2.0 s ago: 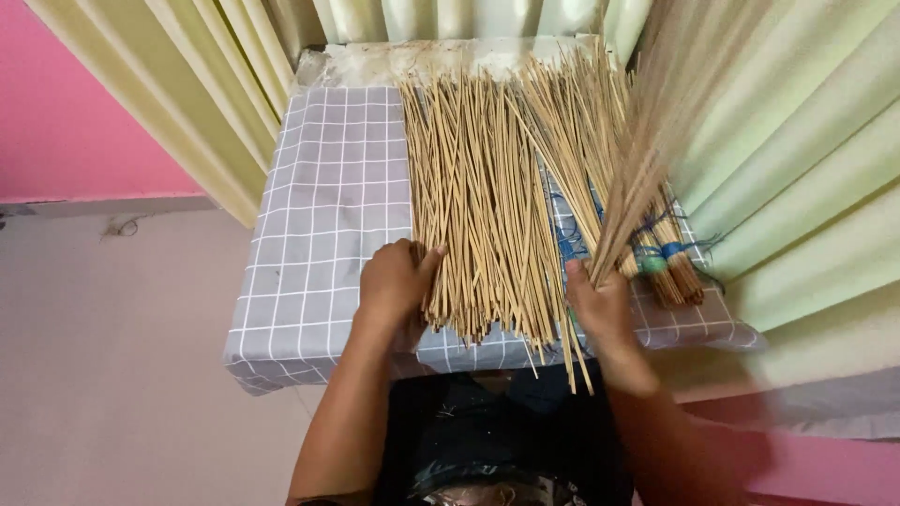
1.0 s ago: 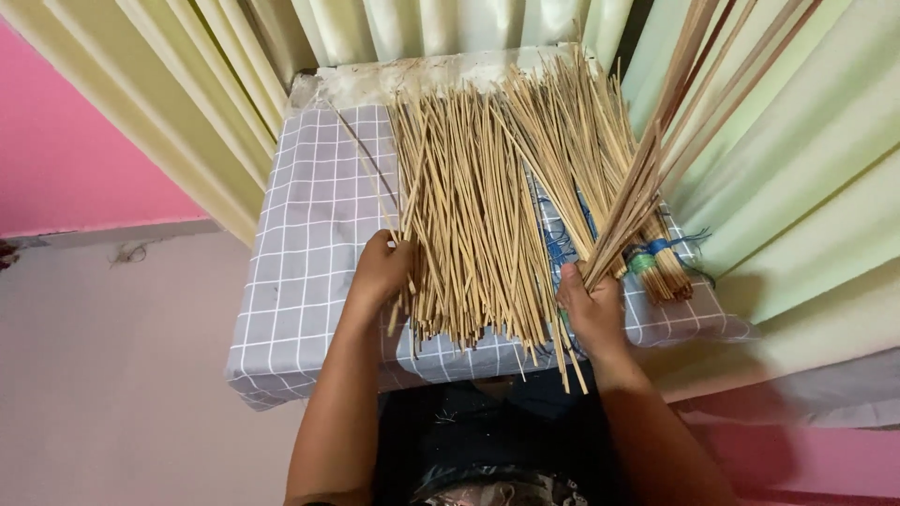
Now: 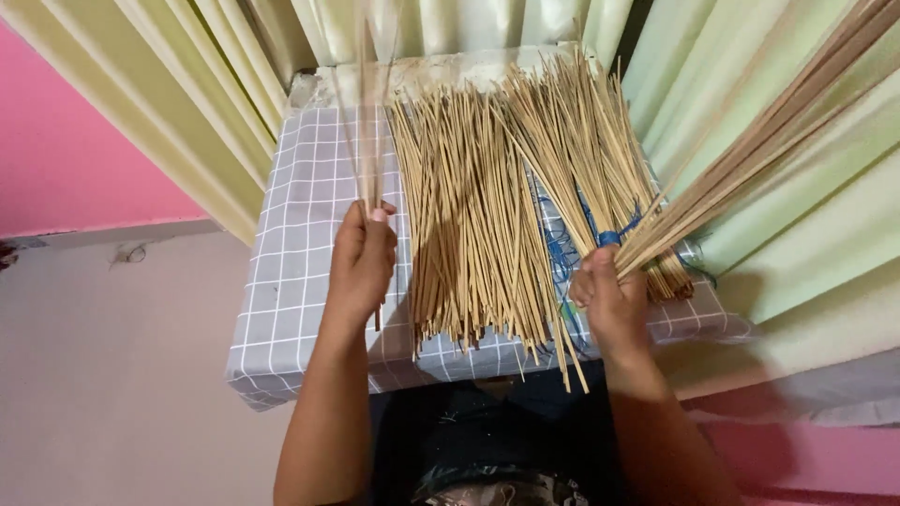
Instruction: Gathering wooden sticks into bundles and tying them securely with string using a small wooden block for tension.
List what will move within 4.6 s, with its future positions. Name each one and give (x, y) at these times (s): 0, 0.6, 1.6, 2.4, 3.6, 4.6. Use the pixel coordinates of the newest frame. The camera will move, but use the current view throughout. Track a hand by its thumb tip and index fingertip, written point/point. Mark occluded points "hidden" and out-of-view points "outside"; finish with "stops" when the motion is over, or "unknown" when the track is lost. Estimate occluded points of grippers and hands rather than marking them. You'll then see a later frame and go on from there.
long bunch of wooden sticks: (731, 169) (679, 164) (569, 176) (620, 184) (632, 184) (667, 200)
left hand: (376, 212)/(396, 214) (452, 276)/(422, 284) (469, 308)/(461, 345) (501, 297)/(507, 325) (497, 299)/(500, 325) (506, 319)/(494, 353)
right hand: (609, 246)/(588, 271) (576, 270)/(547, 273) (482, 332)/(481, 316) (516, 286)/(509, 279) (517, 278)/(511, 292) (527, 272)/(529, 271)

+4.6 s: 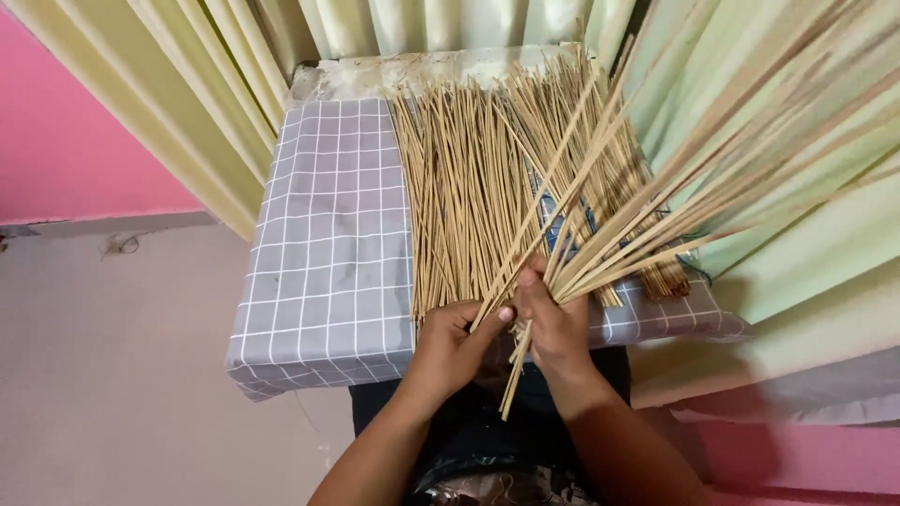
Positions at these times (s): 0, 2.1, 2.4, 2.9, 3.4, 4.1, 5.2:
long bunch of wooden sticks: (668, 197) (713, 191) (642, 157) (650, 151) (660, 150) (662, 174) (692, 200)
left hand: (507, 314)/(495, 347) (423, 262)/(405, 276) (422, 264)/(420, 281) (401, 261)/(397, 272) (346, 268)/(343, 272) (499, 293)/(506, 305) (496, 292)/(498, 310)
right hand: (527, 267)/(529, 267) (622, 254)/(620, 265) (573, 261)/(569, 292) (573, 257)/(571, 299) (583, 255)/(574, 295) (517, 265)/(523, 256) (549, 253)/(536, 252)

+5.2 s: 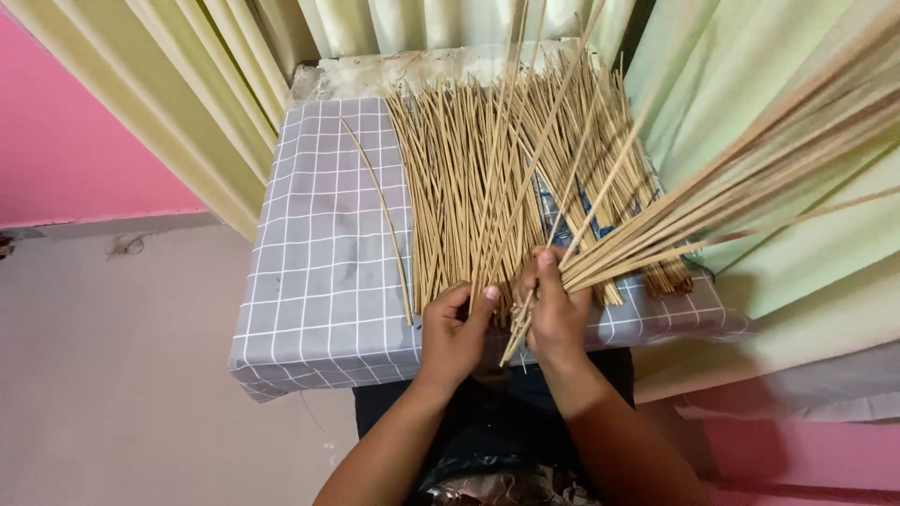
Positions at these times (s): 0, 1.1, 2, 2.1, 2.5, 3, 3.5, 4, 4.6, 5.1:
long bunch of wooden sticks: (689, 197) (675, 191) (645, 177) (651, 184) (677, 208) (741, 222) (682, 167) (683, 160) (694, 160) (645, 165)
left hand: (494, 291)/(496, 309) (498, 299)/(503, 315) (500, 305)/(482, 347) (493, 299)/(484, 344) (529, 350)/(500, 343) (399, 263)/(385, 278) (421, 253)/(417, 251) (403, 250)/(396, 246) (383, 235)/(384, 245) (467, 272)/(479, 261)
right hand: (546, 252)/(533, 250) (540, 257)/(530, 248) (525, 265)/(512, 266) (538, 257)/(524, 262) (564, 259)/(537, 275) (659, 239)/(660, 251) (573, 260)/(573, 296) (572, 262)/(572, 298) (581, 261)/(577, 304) (523, 251)/(513, 242)

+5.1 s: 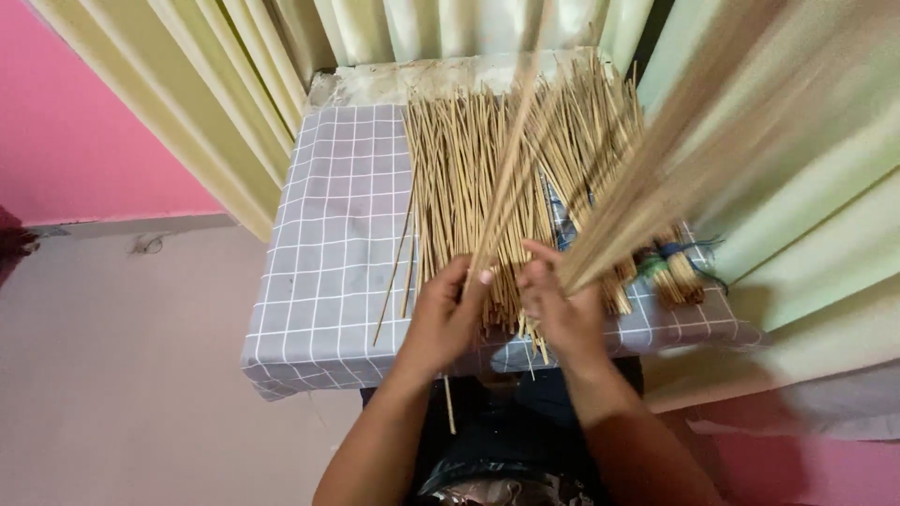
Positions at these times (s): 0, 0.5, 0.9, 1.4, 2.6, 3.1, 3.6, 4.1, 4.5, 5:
long bunch of wooden sticks: (668, 176) (688, 174) (682, 167) (670, 165) (658, 171) (657, 181) (745, 246) (733, 191) (713, 177) (708, 161)
left hand: (485, 276)/(496, 266) (496, 283)/(502, 278) (491, 280)/(500, 284) (490, 284)/(501, 292) (501, 292)/(515, 301) (531, 332)/(513, 304) (502, 335)/(495, 314) (433, 373)/(440, 381) (399, 306)/(384, 302) (414, 285)/(401, 279)
right hand: (541, 257)/(531, 249) (545, 245)/(548, 241) (545, 245)/(538, 247) (540, 248)/(540, 246) (529, 256)/(532, 254) (536, 255)/(538, 239) (693, 246)/(710, 277) (610, 270)/(611, 303) (603, 257)/(597, 307) (602, 264)/(600, 303)

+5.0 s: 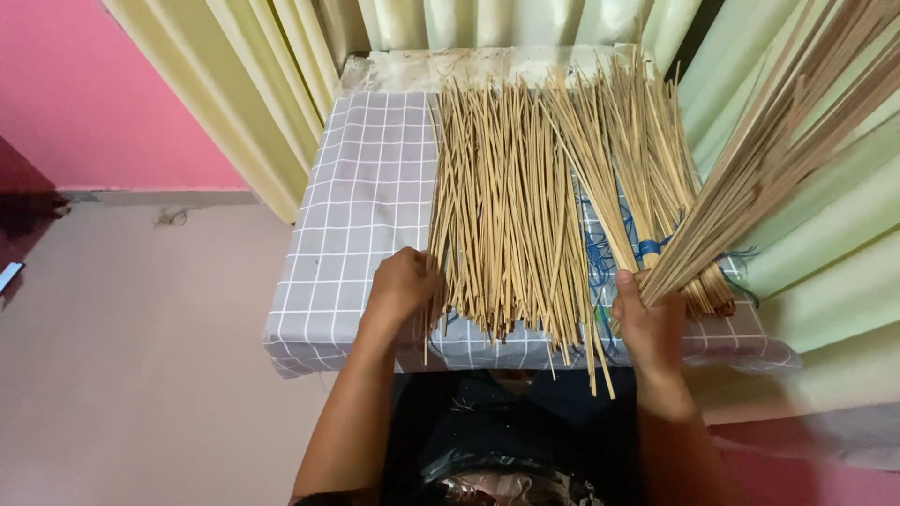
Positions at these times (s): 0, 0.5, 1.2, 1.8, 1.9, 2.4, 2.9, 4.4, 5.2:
long bunch of wooden sticks: (745, 169) (747, 172) (770, 212) (703, 187) (696, 180) (800, 248) (685, 172) (654, 127) (627, 133)
pile of loose wooden sticks: (506, 211) (506, 211) (506, 211) (506, 211) (506, 211) (506, 211) (506, 211) (490, 202) (481, 195)
left hand: (432, 275)/(419, 268) (402, 266)/(396, 265) (468, 293)/(477, 294) (536, 319)/(546, 307) (538, 322)/(549, 311) (409, 249)/(409, 249) (442, 251)/(436, 250) (524, 276)/(507, 236) (518, 279)/(510, 248)
right hand: (625, 267)/(620, 306) (627, 268)/(614, 311) (610, 265)/(597, 245) (570, 270)/(561, 257) (562, 271)/(549, 267) (688, 247)/(697, 239) (590, 272)/(588, 294) (618, 220)/(613, 242) (661, 239)/(673, 221)

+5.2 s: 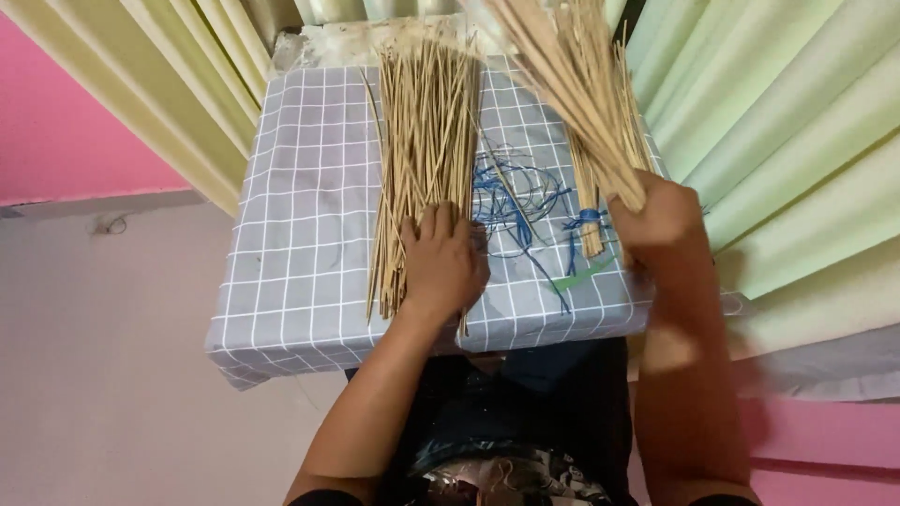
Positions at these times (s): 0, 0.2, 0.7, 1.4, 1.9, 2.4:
long bunch of wooden sticks: (570, 98) (538, 102) (578, 104) (144, 146) (190, 198) (237, 197)
left hand: (476, 259)/(465, 228) (476, 253)/(467, 229) (506, 262)/(503, 238) (285, 208)/(278, 199) (341, 236)/(343, 264) (452, 328)/(439, 334)
right hand: (612, 204)/(622, 184) (600, 214)/(607, 198) (592, 210)/(613, 199) (499, 311)/(501, 283) (498, 316)/(498, 282) (451, 395)/(452, 388)

